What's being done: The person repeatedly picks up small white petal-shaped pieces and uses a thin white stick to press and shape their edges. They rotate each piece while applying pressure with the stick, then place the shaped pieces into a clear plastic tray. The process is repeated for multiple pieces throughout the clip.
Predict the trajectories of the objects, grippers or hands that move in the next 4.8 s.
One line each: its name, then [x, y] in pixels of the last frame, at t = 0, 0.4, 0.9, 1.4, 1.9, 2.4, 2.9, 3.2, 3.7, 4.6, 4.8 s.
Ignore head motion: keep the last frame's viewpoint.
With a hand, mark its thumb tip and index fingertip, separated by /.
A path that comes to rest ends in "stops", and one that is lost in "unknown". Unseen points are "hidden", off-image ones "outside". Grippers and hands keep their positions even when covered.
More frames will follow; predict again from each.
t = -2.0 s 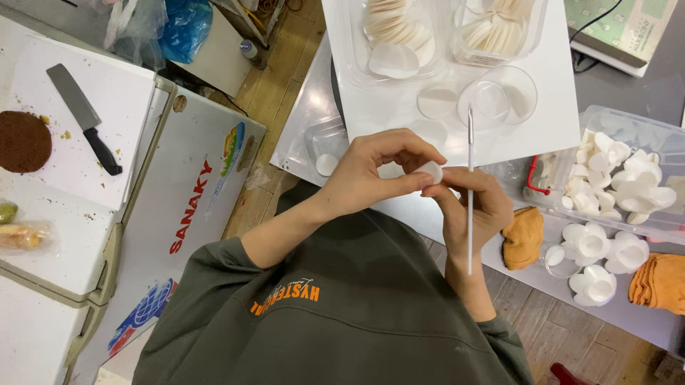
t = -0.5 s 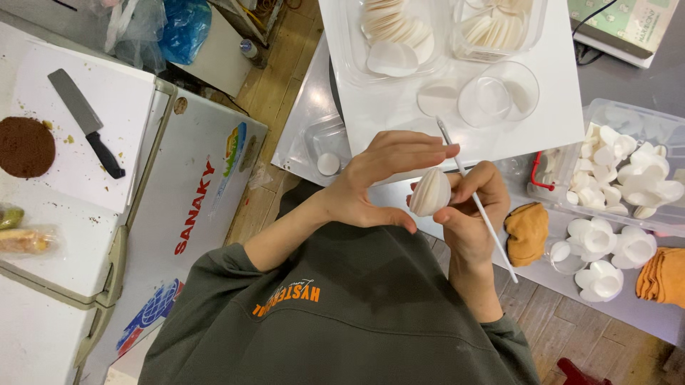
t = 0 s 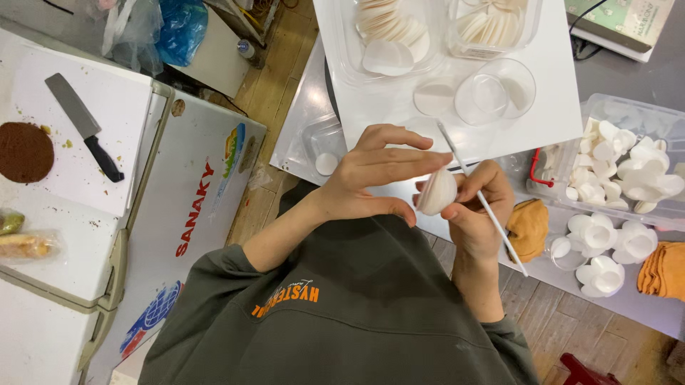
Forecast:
thin white brush: [482, 199] [590, 136] [492, 200] [529, 199] [534, 198] [514, 192] [503, 192] [500, 192] [499, 193] [496, 184] [500, 182]
fanned bundle of white petals: [437, 191] [563, 108] [554, 102] stops
white folded petal: hidden hidden hidden [483, 169] [487, 168] [466, 166] [451, 169] [449, 169] [448, 169] stops
white round petal: hidden hidden hidden hidden hidden hidden hidden hidden hidden [412, 142] [418, 156]
left hand: [414, 228]/[438, 169] [402, 158]/[407, 115] [403, 157]/[401, 158] [416, 139]/[427, 111] [416, 137]/[424, 117] [399, 96]/[408, 82] [381, 70]/[390, 47] [382, 69]/[386, 54] [382, 67]/[374, 68] [423, 150]/[428, 129] [415, 158]/[417, 132]
right hand: [451, 208]/[471, 193] [555, 110]/[582, 120] [469, 185]/[465, 160] [492, 170]/[506, 171] [498, 169]/[509, 171] [475, 168]/[487, 159] [462, 172]/[469, 163] [460, 172]/[468, 163] [459, 173]/[466, 164] [445, 176]/[455, 160] [449, 173]/[459, 162]

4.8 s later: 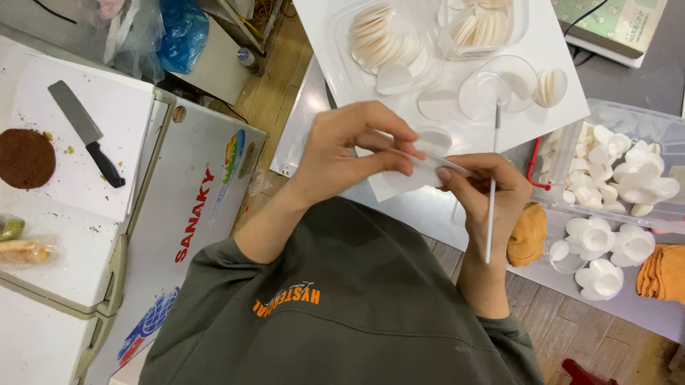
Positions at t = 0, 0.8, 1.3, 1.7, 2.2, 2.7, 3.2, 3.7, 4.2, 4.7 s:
thin white brush: [493, 182] [486, 184] [468, 182] [490, 195] [482, 201] [484, 199] [488, 199] [483, 226] [581, 92] [584, 81]
white folded petal: [437, 171] [431, 186] [446, 208] [432, 194] [425, 209] [427, 206] [427, 200] [426, 199] [393, 165] [402, 161]
white round petal: [410, 156] [429, 183] [446, 208] [432, 194] [425, 209] [427, 206] [427, 200] [426, 199] [393, 165] [402, 161]
left hand: [407, 158]/[408, 132] [416, 175]/[429, 159] [418, 207]/[434, 191] [417, 212]/[436, 185] [416, 229]/[431, 193] [416, 229]/[433, 189] [409, 220]/[418, 185] [400, 222]/[416, 183] [362, 161]/[397, 153] [370, 152]/[407, 154]
right hand: [443, 173]/[453, 162] [452, 192]/[457, 186] [487, 201]/[458, 189] [444, 192]/[450, 183] [436, 205]/[440, 184] [437, 206]/[448, 183] [442, 206]/[450, 177] [395, 203]/[422, 209] [572, 74]/[566, 84] [558, 76]/[565, 88]

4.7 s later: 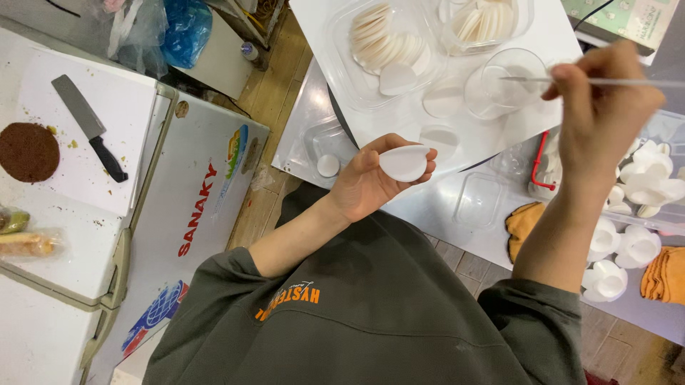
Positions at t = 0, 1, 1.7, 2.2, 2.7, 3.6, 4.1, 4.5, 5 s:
thin white brush: [594, 81] [565, 229] [576, 76] [515, 178] [513, 175] [446, 182] [442, 196] [430, 193] [451, 186]
white folded petal: [405, 163] [428, 189] [424, 187] [403, 171] [395, 174] [414, 206] [399, 201] [387, 187] [408, 179]
white round petal: [405, 163] [428, 189] [424, 187] [403, 171] [395, 174] [414, 206] hidden hidden hidden
left hand: [373, 153]/[410, 155] [399, 175]/[433, 174] [406, 206]/[406, 143] [399, 192]/[417, 134] [395, 191]/[410, 136] [403, 227]/[403, 178] [383, 196]/[380, 131] [386, 27]/[394, 10] [391, 41]/[384, 26]
right hand: [566, 76]/[574, 88] [533, 224]/[534, 198] [523, 70]/[543, 80] [469, 165]/[469, 159] [466, 167]/[464, 169] [439, 195]/[425, 189] [404, 201]/[411, 197] [390, 192]/[400, 188] [410, 182]/[423, 179]

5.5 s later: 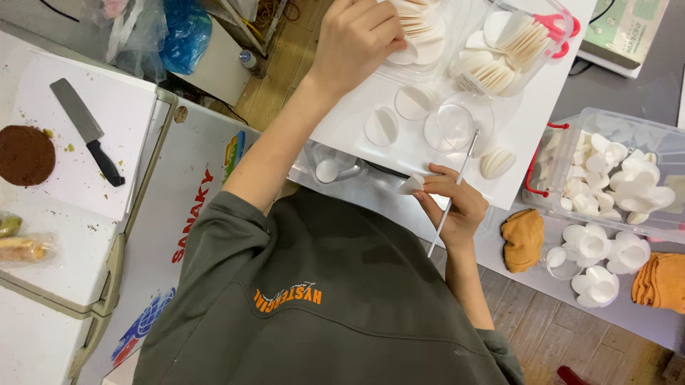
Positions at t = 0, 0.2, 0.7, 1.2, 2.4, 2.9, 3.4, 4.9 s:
thin white brush: [454, 192] [454, 193] [459, 193] [467, 188] [475, 181] [472, 180] [476, 181] [448, 196]
white folded petal: [411, 185] [412, 186] [417, 184] [422, 183] [413, 167] [412, 167] [418, 161] [398, 178]
left hand: [399, 44]/[388, 39] [402, 48]/[391, 41] [440, 76]/[437, 64] [376, 153]/[387, 129] [401, 162]/[394, 166] [402, 163]/[395, 167] [406, 175]/[407, 168] [389, 182]/[389, 175]
right hand: [414, 186]/[425, 185] [415, 187]/[424, 186] [420, 186]/[431, 184] [426, 184]/[438, 183] [428, 170]/[444, 168] [426, 167]/[442, 167] [424, 167]/[445, 175] [417, 184]/[420, 187]

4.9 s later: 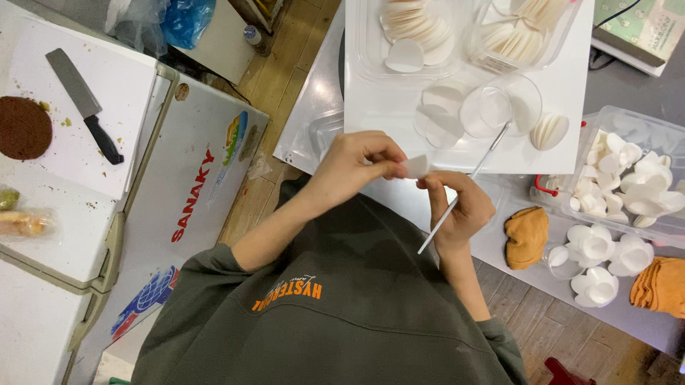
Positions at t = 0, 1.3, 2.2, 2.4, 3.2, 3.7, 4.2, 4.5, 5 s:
thin white brush: [463, 188] [486, 173] [494, 175] [495, 184] [506, 178] [503, 180] [494, 185] [491, 184] [484, 186]
white folded petal: [413, 167] [390, 136] stops
white folded petal: hidden [443, 153] [443, 158] [441, 161] [458, 163] [452, 166] [448, 172] [447, 162] [450, 199]
left hand: [402, 170]/[402, 164] [399, 59]/[405, 38] [399, 40]/[387, 30] [412, 112]/[408, 97] [439, 144]/[434, 138] [434, 146]/[449, 136] [449, 170]/[477, 138] [447, 164]/[471, 118] [426, 177]/[475, 142]
right hand: [432, 175]/[434, 178] [450, 159]/[458, 157] [454, 163]/[462, 160] [455, 164]/[462, 160] [465, 164]/[484, 158] [461, 184]/[478, 166] [470, 196]/[464, 172] [459, 178]/[463, 163] [492, 204]/[468, 196]

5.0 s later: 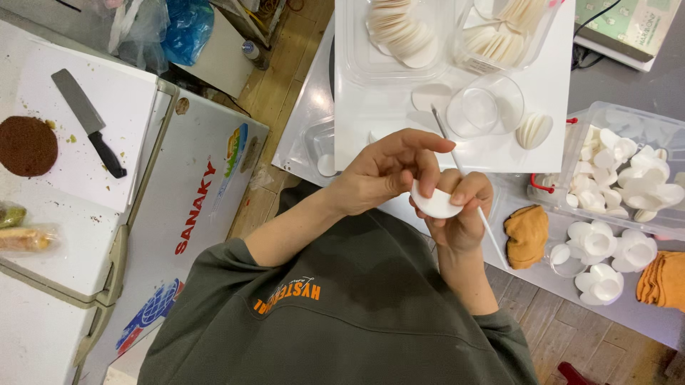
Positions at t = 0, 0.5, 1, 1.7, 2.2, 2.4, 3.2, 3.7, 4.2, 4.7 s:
thin white brush: [470, 187] [495, 191] [486, 194] [482, 216] [552, 167] [582, 97] [525, 225] [519, 215] [553, 120] [548, 230]
white folded petal: [436, 201] [441, 185] [433, 186] [428, 190] [381, 180] [364, 176] [400, 183] [403, 188] [400, 172] [410, 193]
left hand: [408, 181]/[453, 146] [420, 214]/[433, 183] [420, 209]/[428, 178] [405, 217]/[420, 178] [355, 189]/[382, 165] [339, 181]/[363, 164] [363, 174]/[391, 176] [373, 176]/[399, 175] [371, 167]/[395, 163] [383, 187]/[406, 184]
right hand: [478, 205]/[455, 198] [453, 185]/[466, 175] [446, 187]/[455, 172] [399, 208]/[423, 200] [577, 186]/[535, 133] [532, 87]/[542, 99] [526, 252]/[497, 207] [505, 227]/[485, 190] [523, 111]/[520, 123] [561, 255]/[524, 214]

